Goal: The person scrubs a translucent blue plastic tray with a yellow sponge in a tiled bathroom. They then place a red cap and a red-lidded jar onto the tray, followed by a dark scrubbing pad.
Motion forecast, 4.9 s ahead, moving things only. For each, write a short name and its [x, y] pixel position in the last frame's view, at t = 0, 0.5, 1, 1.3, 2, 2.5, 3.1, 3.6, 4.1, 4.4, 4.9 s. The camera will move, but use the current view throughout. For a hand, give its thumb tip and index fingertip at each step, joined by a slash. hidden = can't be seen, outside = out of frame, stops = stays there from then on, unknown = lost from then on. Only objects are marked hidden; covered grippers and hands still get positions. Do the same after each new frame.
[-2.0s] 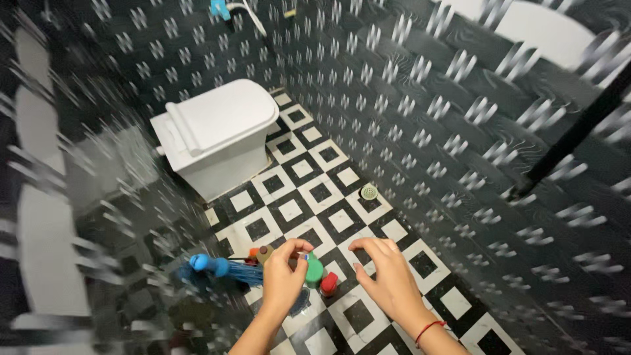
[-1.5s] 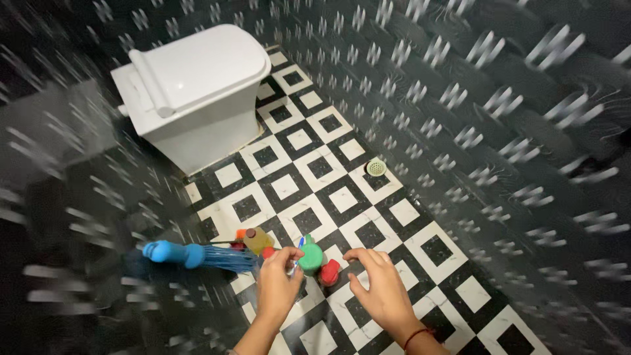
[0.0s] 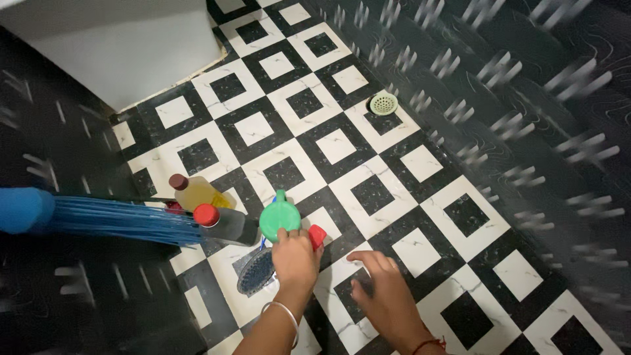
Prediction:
red soap bar: [315, 236] [317, 237] [324, 239] [344, 231] hidden hidden hidden hidden hidden hidden hidden
left hand: [322, 247]/[305, 241] [320, 249]/[305, 240] [331, 249]/[312, 242] [348, 249]/[327, 225] [624, 198]/[544, 65] unknown
right hand: [354, 284]/[349, 257] [357, 290]/[351, 262] [372, 280]/[363, 245] [395, 253]/[373, 215] outside unknown

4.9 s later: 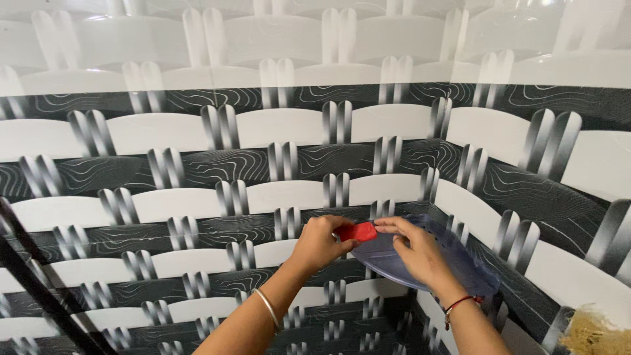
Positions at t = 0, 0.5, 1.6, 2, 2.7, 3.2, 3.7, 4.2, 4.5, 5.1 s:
red soap bar: [356, 233] [368, 234] [370, 237] [372, 242] [372, 242] [372, 242] hidden hidden hidden hidden
left hand: [357, 245]/[353, 223] [364, 246]/[361, 230] [369, 248]/[362, 233] [361, 241]/[354, 226] [309, 253]/[306, 250] [238, 300]/[237, 295] outside outside outside outside
right hand: [394, 240]/[378, 222] [396, 246]/[383, 224] [401, 250]/[385, 231] [399, 249]/[384, 229] [353, 261]/[338, 238] [286, 300]/[269, 283] outside outside outside outside

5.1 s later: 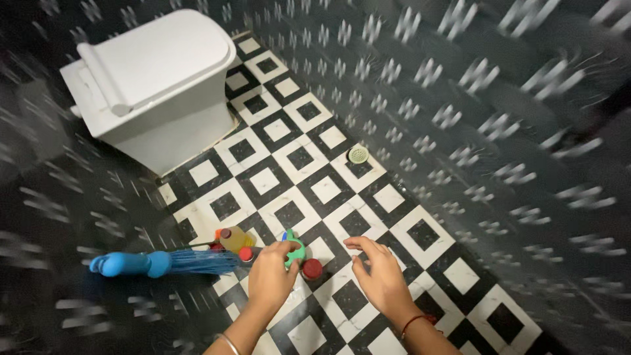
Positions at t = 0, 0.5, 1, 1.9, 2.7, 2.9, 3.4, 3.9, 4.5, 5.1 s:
red-lidded jar: [312, 270] [312, 270] [312, 270] [318, 261] [335, 251] [337, 250] [369, 236] [456, 214] hidden hidden
left hand: [298, 261]/[297, 249] [307, 274]/[305, 260] [312, 270]/[313, 251] [309, 274]/[313, 249] [330, 262]/[321, 233] [335, 262]/[323, 225] [360, 250]/[346, 210] [398, 241]/[394, 181] [603, 269]/[546, 136] unknown
right hand: [355, 257]/[347, 242] [338, 265]/[333, 251] [335, 262]/[331, 248] [339, 265]/[335, 252] [351, 267]/[345, 240] [348, 269]/[346, 234] [353, 267]/[366, 205] [393, 243]/[406, 187] [507, 263]/[565, 152] unknown

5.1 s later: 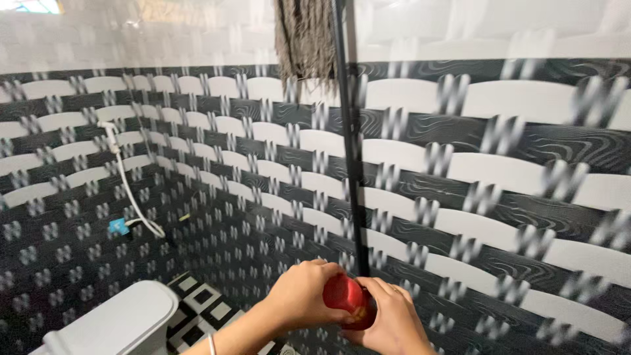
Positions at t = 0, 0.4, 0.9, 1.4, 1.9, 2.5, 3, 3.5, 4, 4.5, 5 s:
red-lidded jar: [350, 301] [397, 312] [492, 319] outside outside outside outside outside outside outside outside
left hand: [347, 318]/[339, 282] [371, 333]/[402, 284] [458, 332]/[503, 282] outside outside outside outside outside outside outside outside
right hand: [346, 336]/[354, 279] [391, 347]/[400, 282] outside/[488, 286] [630, 333]/outside outside outside outside outside outside outside outside

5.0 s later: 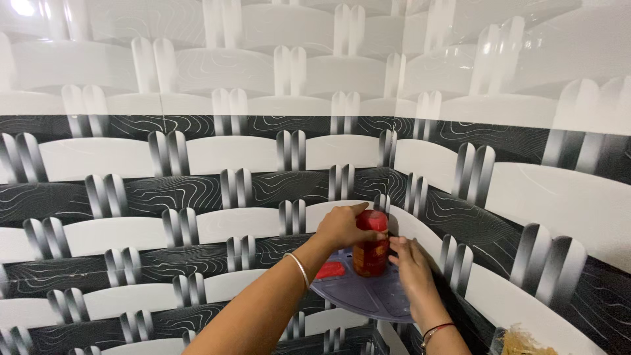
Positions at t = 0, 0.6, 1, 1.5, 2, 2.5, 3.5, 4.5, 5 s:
left hand: [382, 240]/[365, 205] [362, 223]/[345, 204] [329, 238]/[313, 216] [233, 272]/[220, 253] outside outside outside outside outside
right hand: [403, 236]/[392, 242] [401, 231]/[390, 233] [371, 230]/[360, 227] [285, 257]/[276, 253] [127, 327]/[120, 323] outside outside outside outside

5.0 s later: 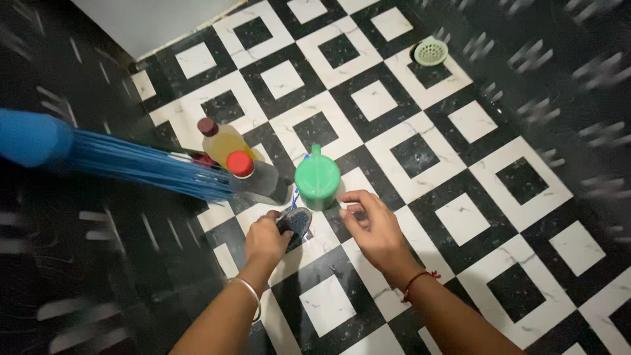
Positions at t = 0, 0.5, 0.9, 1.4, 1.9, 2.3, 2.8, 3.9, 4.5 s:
dark oval scrub brush: [293, 228] [300, 225] [306, 226] [331, 230] hidden hidden hidden hidden hidden
left hand: [290, 234]/[279, 214] [287, 237]/[276, 217] [292, 236]/[276, 223] [301, 232]/[291, 217] [332, 215]/[314, 201] [395, 197]/[363, 202] unknown
right hand: [343, 212]/[342, 201] [341, 216]/[340, 205] [345, 221]/[344, 209] [357, 212]/[355, 197] [410, 207]/[407, 174] [576, 340]/[602, 114] unknown

